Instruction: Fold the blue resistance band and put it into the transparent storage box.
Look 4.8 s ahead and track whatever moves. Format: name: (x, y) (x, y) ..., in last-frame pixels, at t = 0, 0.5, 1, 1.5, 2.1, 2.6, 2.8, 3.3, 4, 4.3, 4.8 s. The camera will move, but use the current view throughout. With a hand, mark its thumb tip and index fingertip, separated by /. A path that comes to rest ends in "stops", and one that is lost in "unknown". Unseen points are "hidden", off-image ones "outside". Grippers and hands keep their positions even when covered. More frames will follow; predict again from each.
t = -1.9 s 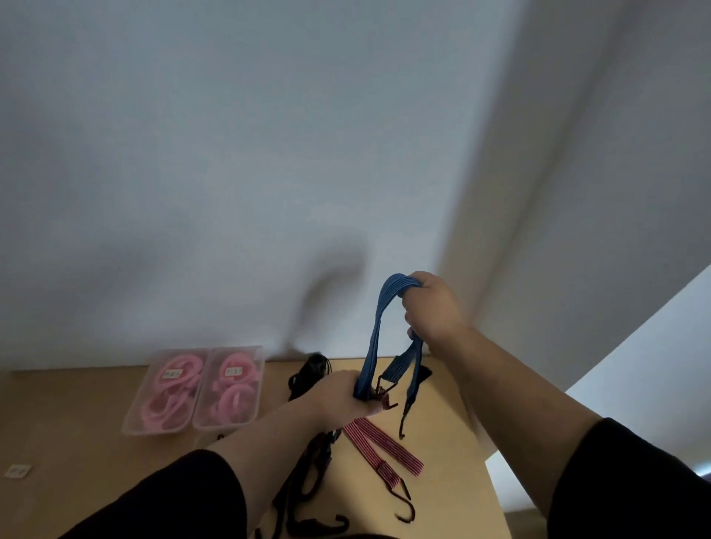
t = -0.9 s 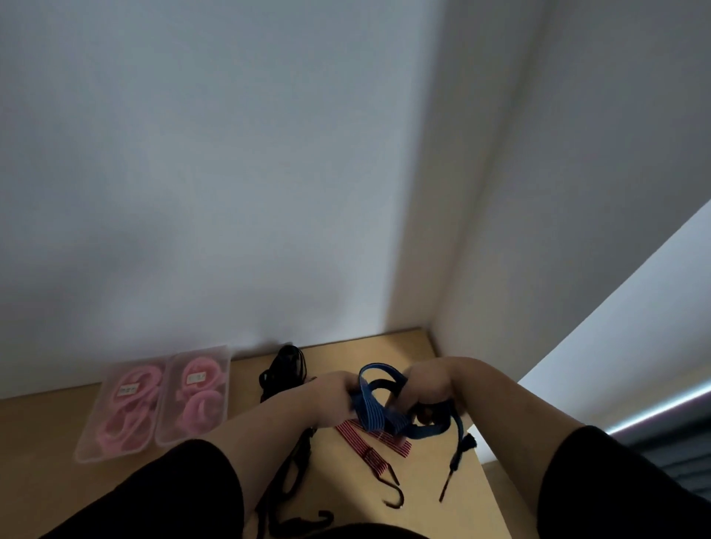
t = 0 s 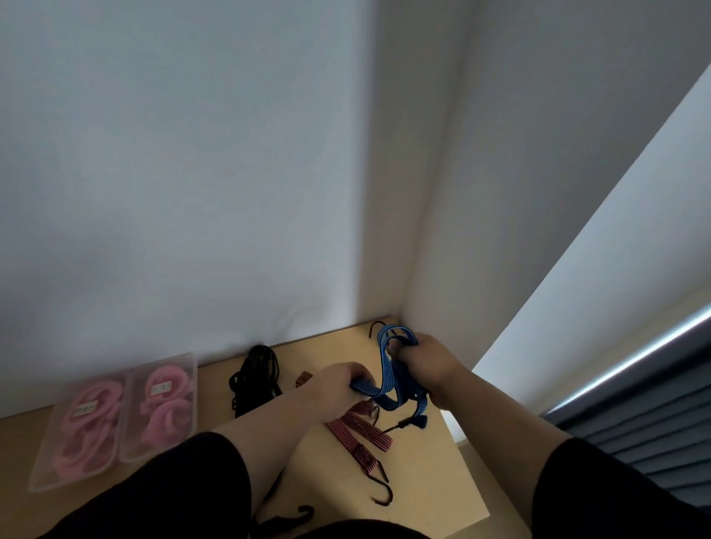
blue striped resistance band with hooks: (397, 372) (369, 343) (180, 449) outside hidden hidden hidden outside outside outside hidden
left hand: (365, 390)/(371, 383) (354, 408)/(350, 386) (104, 382)/(130, 377) unknown
right hand: (394, 347)/(393, 356) (366, 314)/(359, 322) (172, 406)/(158, 415) unknown

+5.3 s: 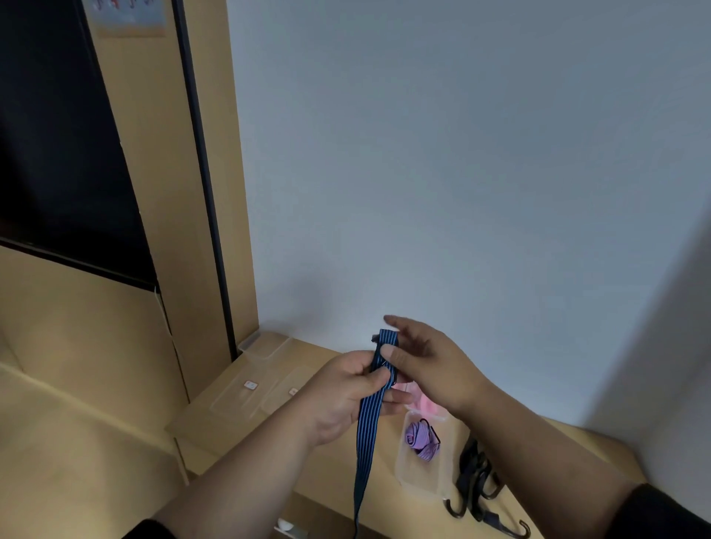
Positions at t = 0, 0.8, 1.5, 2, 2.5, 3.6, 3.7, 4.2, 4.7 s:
blue striped resistance band with hooks: (380, 367) (385, 367) (381, 371) (377, 360) (387, 375) (383, 379) (382, 376) (385, 369) (417, 387)
left hand: (385, 371)/(401, 370) (381, 352)/(400, 363) (379, 363)/(392, 356) (373, 357)/(371, 341) (379, 372)/(378, 380) (379, 379)/(385, 371) (376, 373)/(380, 369) (373, 363)/(372, 362) (395, 383)/(401, 375)
right hand: (384, 348)/(380, 323) (387, 352)/(375, 337) (394, 375)/(377, 356) (387, 372)/(395, 395) (394, 375)/(405, 386) (392, 375)/(389, 396) (388, 371)/(392, 395) (397, 361)/(406, 389) (401, 359)/(400, 381)

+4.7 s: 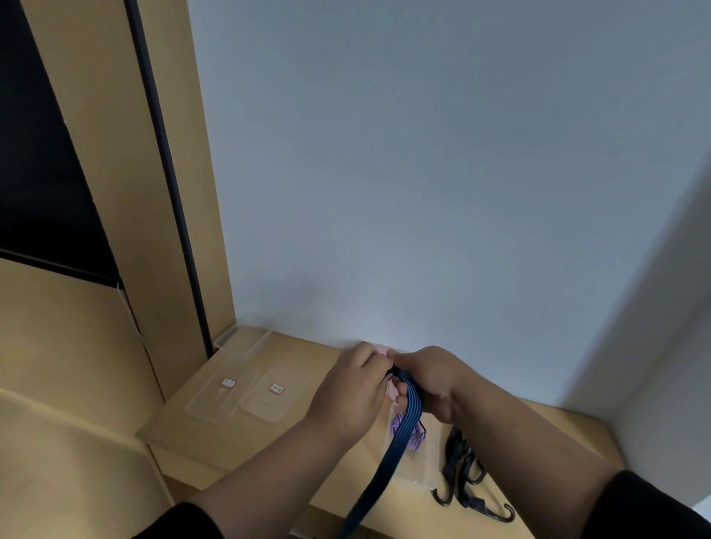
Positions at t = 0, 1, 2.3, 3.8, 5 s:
blue striped resistance band with hooks: (404, 383) (390, 363) (384, 368) (370, 348) (385, 331)
left hand: (382, 380)/(388, 370) (365, 359)/(379, 345) (352, 372)/(373, 351) (348, 352)/(359, 349) (374, 357)/(369, 326)
right hand: (387, 354)/(387, 379) (391, 337)/(375, 368) (389, 346)/(369, 376) (378, 341)/(383, 332) (390, 338)/(381, 331)

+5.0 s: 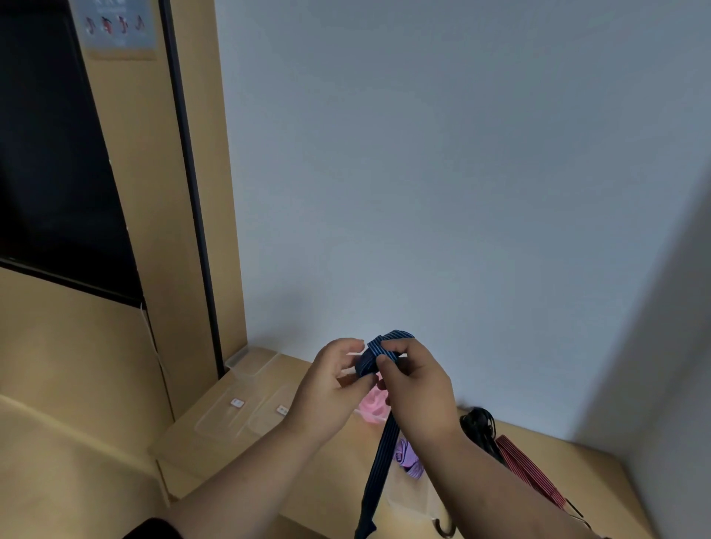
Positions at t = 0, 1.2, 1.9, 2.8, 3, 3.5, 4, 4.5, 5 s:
blue striped resistance band with hooks: (381, 351) (375, 331) (376, 336) (371, 338) (368, 338) (375, 351) (367, 345) (360, 358) (361, 352)
left hand: (371, 376)/(368, 346) (364, 367)/(363, 345) (358, 358)/(354, 358) (356, 360)/(367, 352) (356, 358)/(353, 352) (349, 367)/(362, 357) (361, 360)/(363, 350) (349, 374)/(351, 352) (358, 361)/(357, 344)
right hand: (385, 357)/(377, 351) (372, 339)/(388, 343) (372, 356)/(397, 321) (364, 350)/(390, 311) (362, 352)/(395, 318) (379, 341)/(390, 327) (363, 350)/(382, 313) (373, 353)/(379, 342) (368, 352)/(376, 336)

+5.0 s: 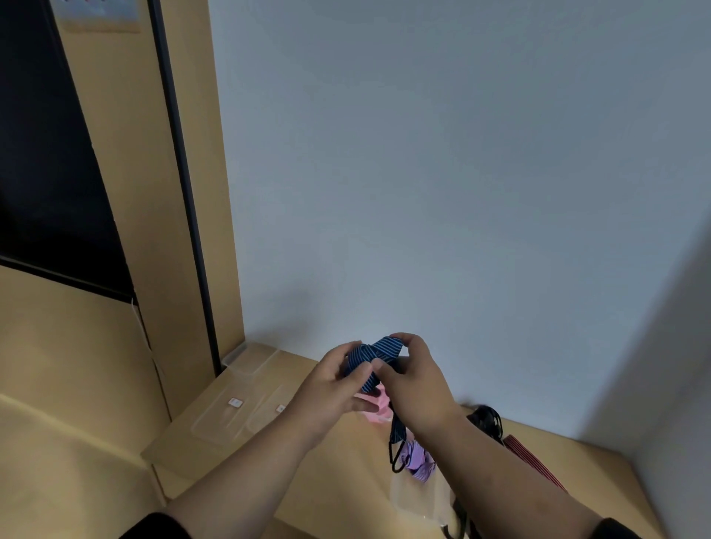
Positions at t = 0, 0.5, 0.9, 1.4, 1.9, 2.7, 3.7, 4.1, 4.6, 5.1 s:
blue striped resistance band with hooks: (371, 358) (368, 364) (372, 372) (356, 364) (349, 362) (361, 367) (345, 377) (328, 373) (351, 376) (354, 386)
left hand: (368, 367)/(366, 348) (368, 378)/(363, 356) (360, 395)/(375, 371) (361, 377)/(356, 352) (360, 378)/(345, 348) (366, 384)/(367, 363) (351, 383)/(345, 375) (334, 377)/(328, 372) (359, 385)/(357, 363) (361, 393)/(361, 365)
right hand: (379, 359)/(387, 340) (379, 376)/(388, 348) (379, 359)/(386, 350) (369, 378)/(380, 340) (375, 393)/(382, 399) (377, 391)/(358, 358) (378, 382)/(370, 394) (362, 386)/(355, 402) (374, 376)/(373, 390) (376, 394)/(369, 361)

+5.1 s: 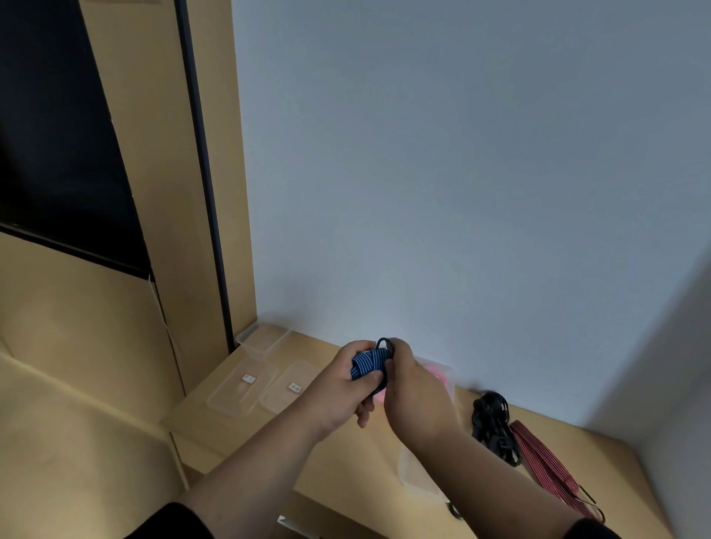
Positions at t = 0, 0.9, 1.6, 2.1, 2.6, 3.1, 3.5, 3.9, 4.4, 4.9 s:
blue striped resistance band with hooks: (370, 365) (366, 382) (368, 374) (373, 381) (415, 420) (430, 449) (434, 446) (432, 444) (426, 459) (427, 455)
left hand: (376, 372)/(378, 345) (376, 393)/(374, 342) (378, 375)/(383, 353) (370, 380)/(374, 361) (416, 418)/(420, 401) (433, 463)/(430, 430) (433, 447)/(422, 448) (432, 449)/(417, 438) (422, 468)/(414, 417) (425, 464)/(416, 416)
right hand: (392, 373)/(385, 341) (383, 382)/(364, 353) (381, 389)/(376, 347) (382, 381)/(396, 357) (432, 419)/(418, 417) (446, 441)/(440, 453) (441, 451)/(442, 441) (437, 450)/(440, 434) (434, 456)/(437, 436) (438, 479)/(442, 449)

